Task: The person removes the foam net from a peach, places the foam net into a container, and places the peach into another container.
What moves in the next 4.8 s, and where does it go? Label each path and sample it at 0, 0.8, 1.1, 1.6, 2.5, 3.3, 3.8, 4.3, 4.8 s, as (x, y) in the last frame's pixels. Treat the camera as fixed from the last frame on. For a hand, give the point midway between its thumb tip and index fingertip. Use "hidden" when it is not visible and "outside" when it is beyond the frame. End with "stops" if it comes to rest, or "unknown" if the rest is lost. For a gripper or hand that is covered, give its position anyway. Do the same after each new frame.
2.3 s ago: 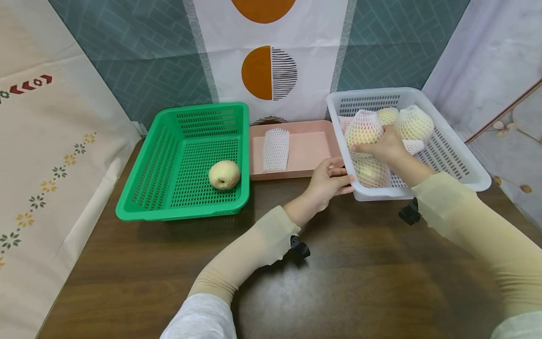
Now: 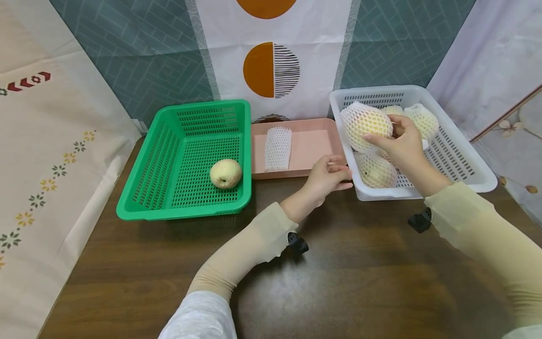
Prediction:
yellow-red peach: (371, 130) (361, 137) (358, 140) (351, 147) (322, 189) (312, 209) (309, 217) stops
white foam net: (367, 127) (356, 135) (352, 138) (346, 146) (317, 189) (307, 210) (305, 216) stops
left hand: (346, 165) (335, 139) (336, 141) (329, 149) (301, 195) (289, 216) (292, 217) (292, 217) (287, 216)
right hand: (374, 125) (366, 132) (362, 134) (354, 142) (324, 186) (313, 208) (310, 216) (311, 216) (315, 214)

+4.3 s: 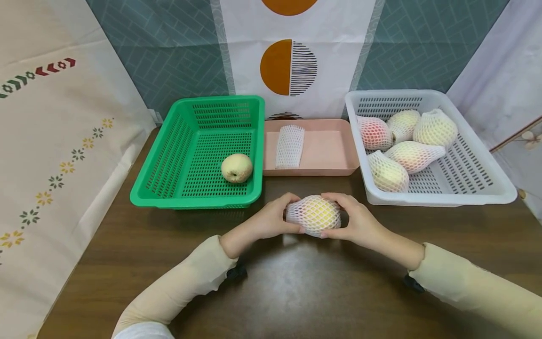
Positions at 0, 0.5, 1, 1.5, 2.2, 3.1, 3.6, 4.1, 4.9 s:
yellow-red peach: (318, 216) (318, 218) (315, 236) (324, 264) (324, 264) (324, 264) (327, 259) (327, 257) (324, 254)
white foam net: (314, 215) (314, 218) (312, 235) (321, 264) (321, 264) (321, 264) (326, 259) (326, 256) (322, 253)
left hand: (300, 215) (295, 214) (286, 219) (274, 232) (281, 242) (296, 247) (294, 246) (296, 244) (292, 241)
right hand: (320, 216) (324, 215) (328, 217) (330, 232) (338, 239) (336, 262) (334, 256) (334, 254) (336, 252)

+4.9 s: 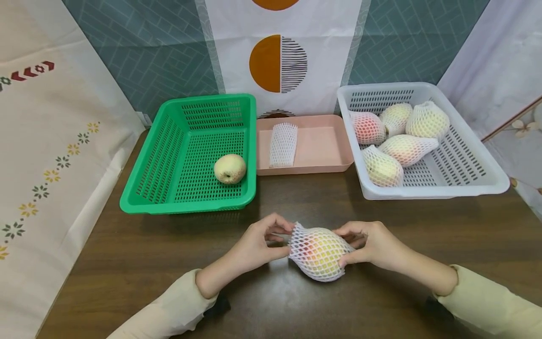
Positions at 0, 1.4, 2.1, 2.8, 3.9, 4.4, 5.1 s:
left hand: (289, 241) (288, 242) (298, 238) (300, 238) (310, 242) stops
right hand: (334, 250) (338, 240) (339, 236) (328, 247) (331, 244) (334, 247) (332, 257)

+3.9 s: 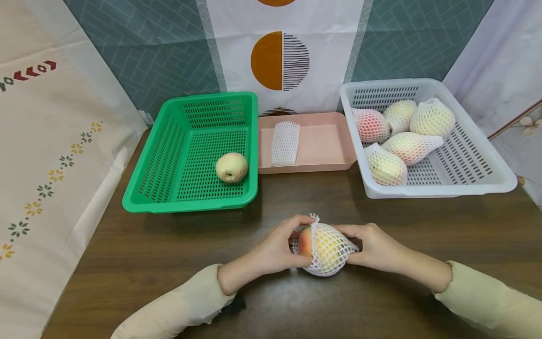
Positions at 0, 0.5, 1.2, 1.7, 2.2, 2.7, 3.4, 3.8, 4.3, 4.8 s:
yellow-red peach: (322, 249) (323, 248) (319, 249) (316, 248) (317, 247) (312, 241) (302, 227) (296, 226) (289, 227) (288, 232)
white foam net: (329, 249) (329, 248) (325, 249) (326, 249) (327, 249) (324, 244) (322, 237) (324, 238) (328, 239) (336, 237)
left hand: (312, 241) (310, 239) (311, 242) (313, 244) (313, 241) (306, 234) (301, 223) (296, 222) (289, 222) (288, 226)
right hand: (333, 243) (336, 246) (335, 256) (333, 253) (336, 252) (337, 248) (341, 247) (345, 244) (347, 240) (356, 232)

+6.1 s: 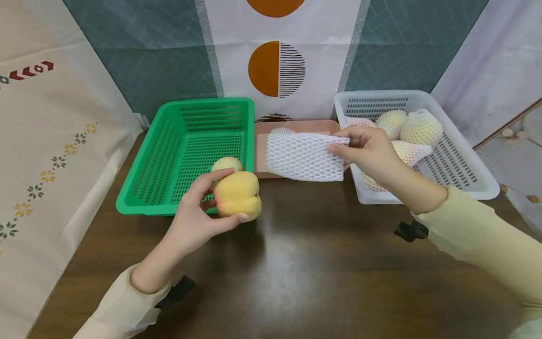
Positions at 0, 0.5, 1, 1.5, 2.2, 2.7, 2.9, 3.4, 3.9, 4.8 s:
yellow-red peach: (238, 196) (203, 169) (178, 169) (184, 176) (193, 183) (196, 181) (197, 181) (201, 183) stops
white foam net: (306, 156) (295, 129) (305, 120) (301, 130) (304, 137) (302, 137) (304, 137) (309, 141) (315, 141) (315, 141)
left hand: (236, 194) (201, 163) (177, 157) (184, 165) (190, 175) (192, 176) (192, 175) (192, 169) (204, 161) (228, 147)
right hand: (328, 146) (316, 127) (318, 126) (313, 138) (312, 147) (311, 150) (311, 150) (308, 146) (299, 144) (308, 144)

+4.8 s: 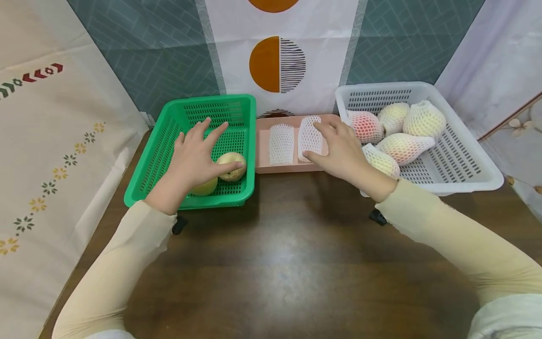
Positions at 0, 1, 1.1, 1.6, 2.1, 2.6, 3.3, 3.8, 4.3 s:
left hand: (230, 142) (292, 129) (298, 127) (331, 128) (346, 132) (346, 139) stops
right hand: (308, 138) (362, 118) (367, 117) (378, 123) (379, 138) (376, 150) (370, 163) stops

